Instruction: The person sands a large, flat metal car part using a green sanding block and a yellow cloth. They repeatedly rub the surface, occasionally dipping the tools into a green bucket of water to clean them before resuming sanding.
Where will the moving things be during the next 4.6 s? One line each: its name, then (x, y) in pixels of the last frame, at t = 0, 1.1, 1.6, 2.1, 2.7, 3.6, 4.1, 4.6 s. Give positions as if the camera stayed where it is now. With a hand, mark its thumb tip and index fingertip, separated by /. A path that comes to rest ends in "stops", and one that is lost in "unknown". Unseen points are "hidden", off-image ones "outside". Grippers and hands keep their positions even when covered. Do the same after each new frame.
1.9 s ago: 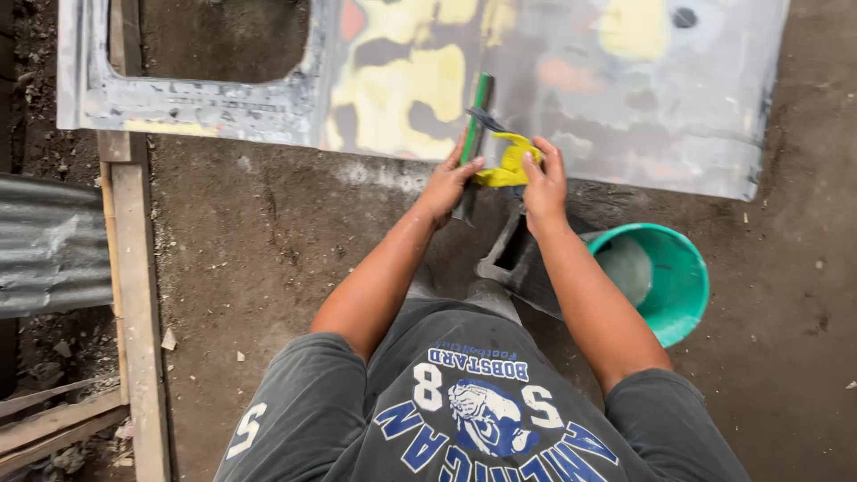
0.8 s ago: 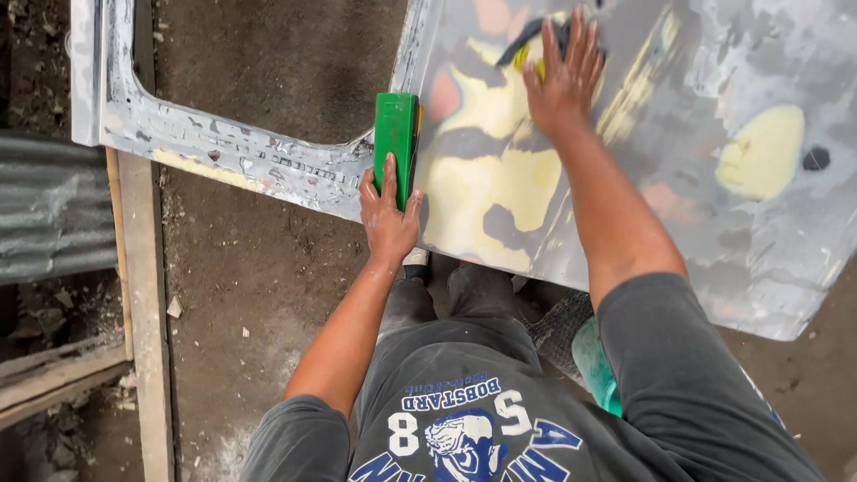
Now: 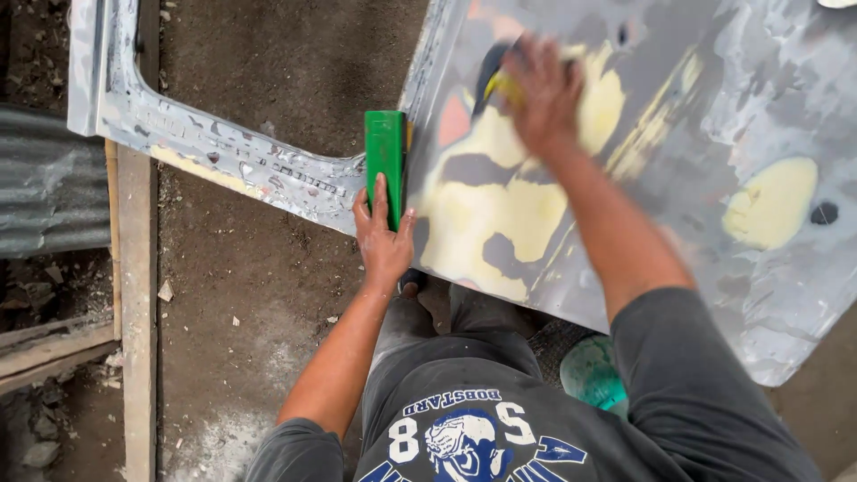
green sanding block: (386, 171) (395, 198) (405, 215) (439, 186) (423, 176) (424, 184) (435, 167) (433, 177)
yellow and grey cloth: (506, 78) (549, 269) (634, 305) stops
left hand: (413, 212)/(378, 174) (419, 238)/(386, 203) (422, 253)/(397, 214) (441, 226)/(440, 187) (434, 214)/(420, 177) (439, 219)/(422, 179) (450, 210)/(431, 170) (443, 217)/(433, 181)
right hand: (507, 99)/(508, 57) (543, 264)/(546, 232) (482, 281)/(503, 243) (473, 275)/(485, 230) (541, 157)/(573, 104) (479, 307)/(501, 256) (501, 260)/(510, 205) (505, 233)/(528, 169)

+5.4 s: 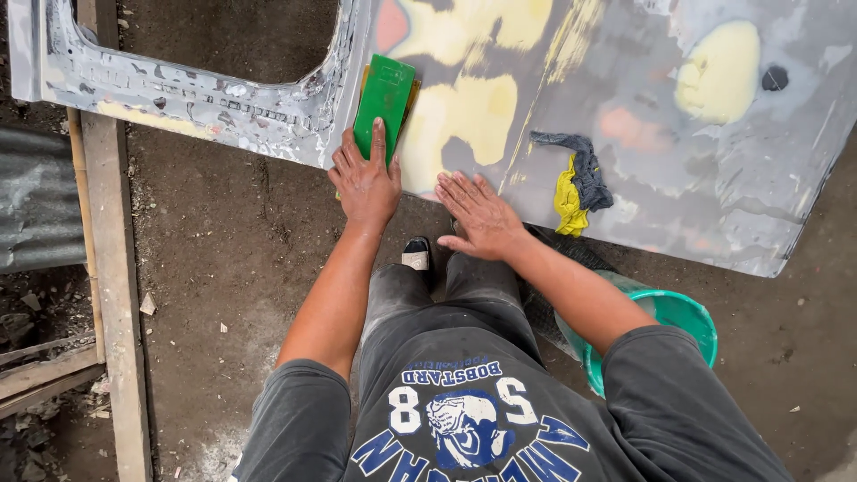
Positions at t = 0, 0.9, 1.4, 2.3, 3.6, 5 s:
green sanding block: (378, 123) (375, 128) (369, 134) (412, 189) (421, 191) (415, 177)
yellow and grey cloth: (578, 181) (578, 181) (578, 181) (571, 174) (530, 133) (530, 134)
left hand: (395, 159)/(378, 119) (403, 155)/(375, 118) (394, 155)/(377, 116) (429, 211)/(420, 173) (439, 214)/(434, 173) (441, 182)/(449, 142)
right hand: (441, 242)/(440, 185) (440, 244)/(442, 189) (441, 232)/(437, 181) (512, 161)/(541, 121) (517, 133)/(532, 105) (515, 142)/(528, 112)

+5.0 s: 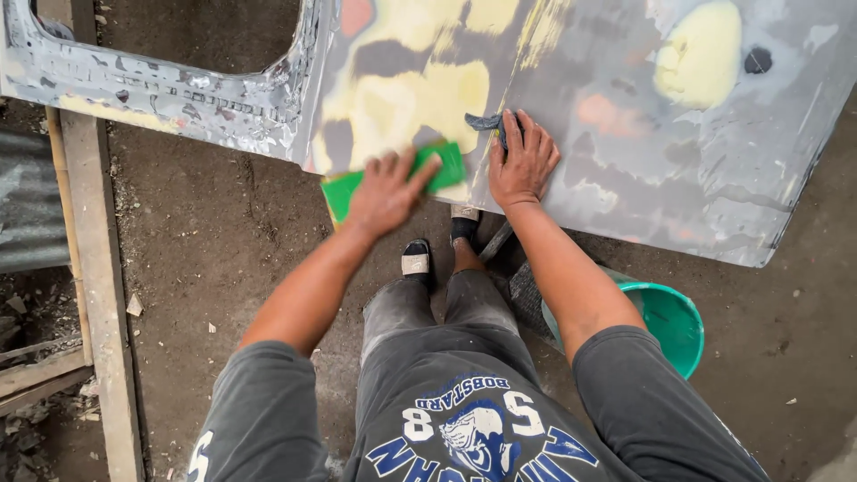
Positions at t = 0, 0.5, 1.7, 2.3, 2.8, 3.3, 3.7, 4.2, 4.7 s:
green sanding block: (394, 182) (390, 169) (406, 153) (409, 152) (398, 159) (391, 171) (390, 178) (399, 200) (390, 198)
left hand: (421, 187)/(427, 146) (431, 176)/(424, 135) (446, 165)/(445, 117) (422, 181)/(422, 141) (432, 175)/(416, 137) (426, 177)/(419, 145) (427, 181)/(436, 153) (432, 206)/(437, 171) (424, 206)/(432, 169)
right hand: (496, 144)/(508, 113) (489, 149)/(493, 119) (495, 143)/(504, 130) (477, 167)/(471, 146) (475, 159)/(486, 129) (455, 154)/(422, 119) (455, 175)/(425, 132) (484, 156)/(495, 114) (495, 154)/(503, 120)

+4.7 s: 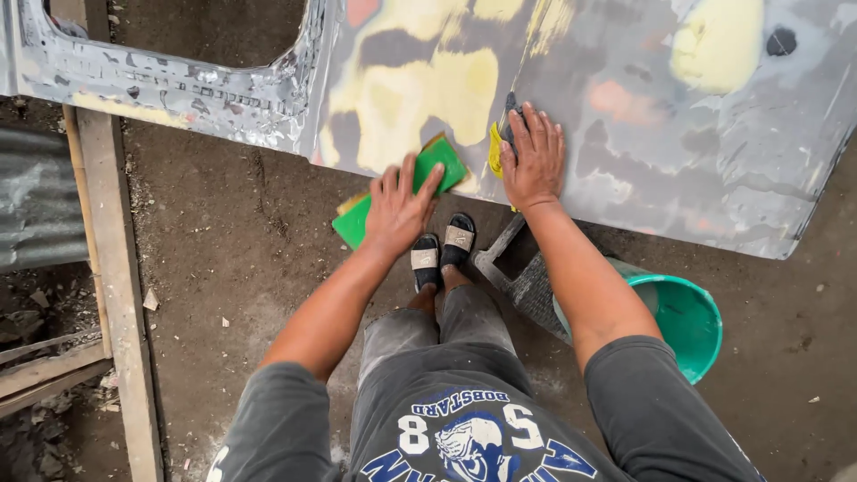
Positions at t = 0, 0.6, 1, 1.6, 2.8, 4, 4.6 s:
green sanding block: (399, 191) (407, 155) (407, 147) (404, 194) (411, 154) (398, 161) (392, 205)
left hand: (433, 199)/(441, 161) (441, 166)/(445, 124) (443, 162)/(444, 120) (438, 200)/(440, 157) (440, 167)/(442, 124) (431, 165)/(429, 123) (429, 209)/(425, 169)
right hand: (505, 146)/(514, 111) (506, 143)/(514, 110) (506, 140)/(515, 107) (506, 138)/(515, 105) (505, 139)/(515, 105) (499, 143)/(509, 110) (480, 159)/(507, 113)

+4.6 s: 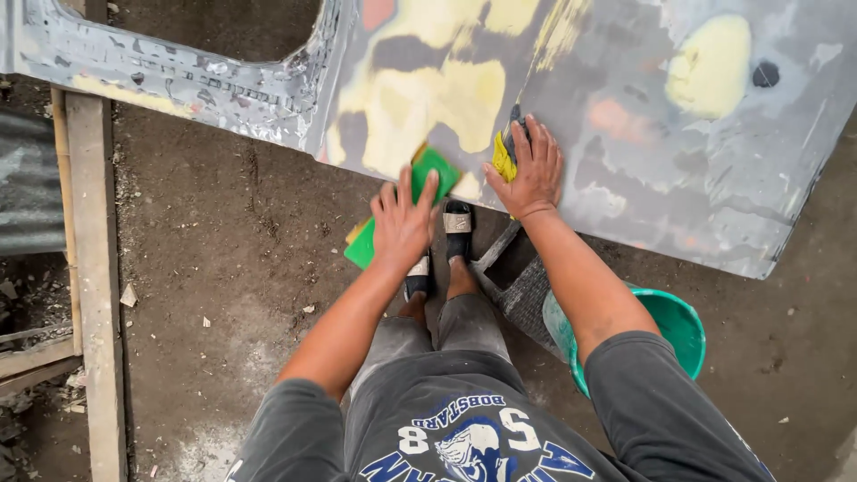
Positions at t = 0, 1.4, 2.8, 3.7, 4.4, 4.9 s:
green sanding block: (400, 208) (395, 208) (406, 198) (401, 198) (398, 167) (407, 190)
left hand: (435, 212)/(434, 173) (431, 210)/(429, 170) (441, 202)/(443, 164) (432, 202)/(436, 166) (431, 169)/(428, 127) (440, 197)/(441, 157)

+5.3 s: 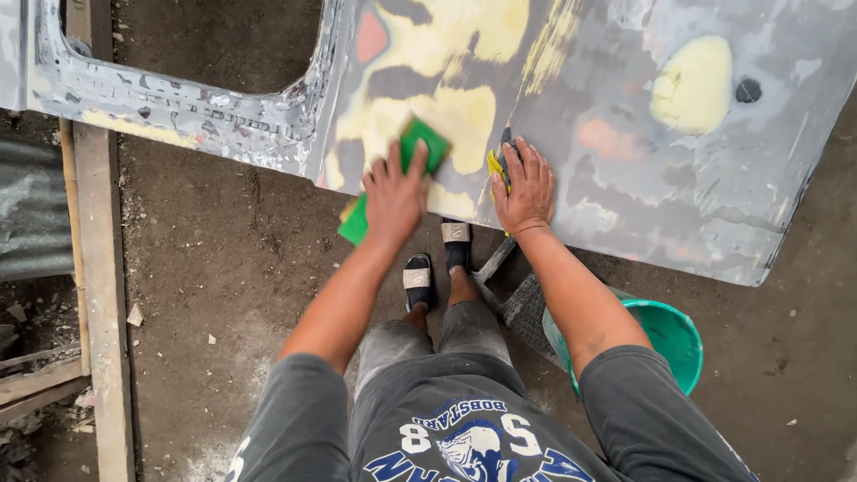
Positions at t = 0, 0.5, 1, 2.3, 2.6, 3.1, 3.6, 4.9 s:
green sanding block: (394, 181) (401, 211) (407, 229) (333, 140) (313, 136) (344, 149) (341, 160) (337, 171)
yellow and grey cloth: (502, 162) (503, 162) (502, 164) (504, 170) (550, 177) stops
left hand: (424, 179)/(421, 141) (433, 215)/(436, 179) (438, 232)/(441, 195) (368, 128)/(350, 91) (349, 128)/(332, 88) (369, 140)/(349, 98) (367, 145)/(349, 104) (375, 167)/(349, 124)
right hand: (496, 177)/(507, 145) (496, 176)/(507, 144) (494, 176)/(505, 145) (487, 179)/(498, 141) (457, 178)/(477, 132) (429, 171)/(489, 143) (359, 202)/(397, 153) (407, 192)/(427, 128)

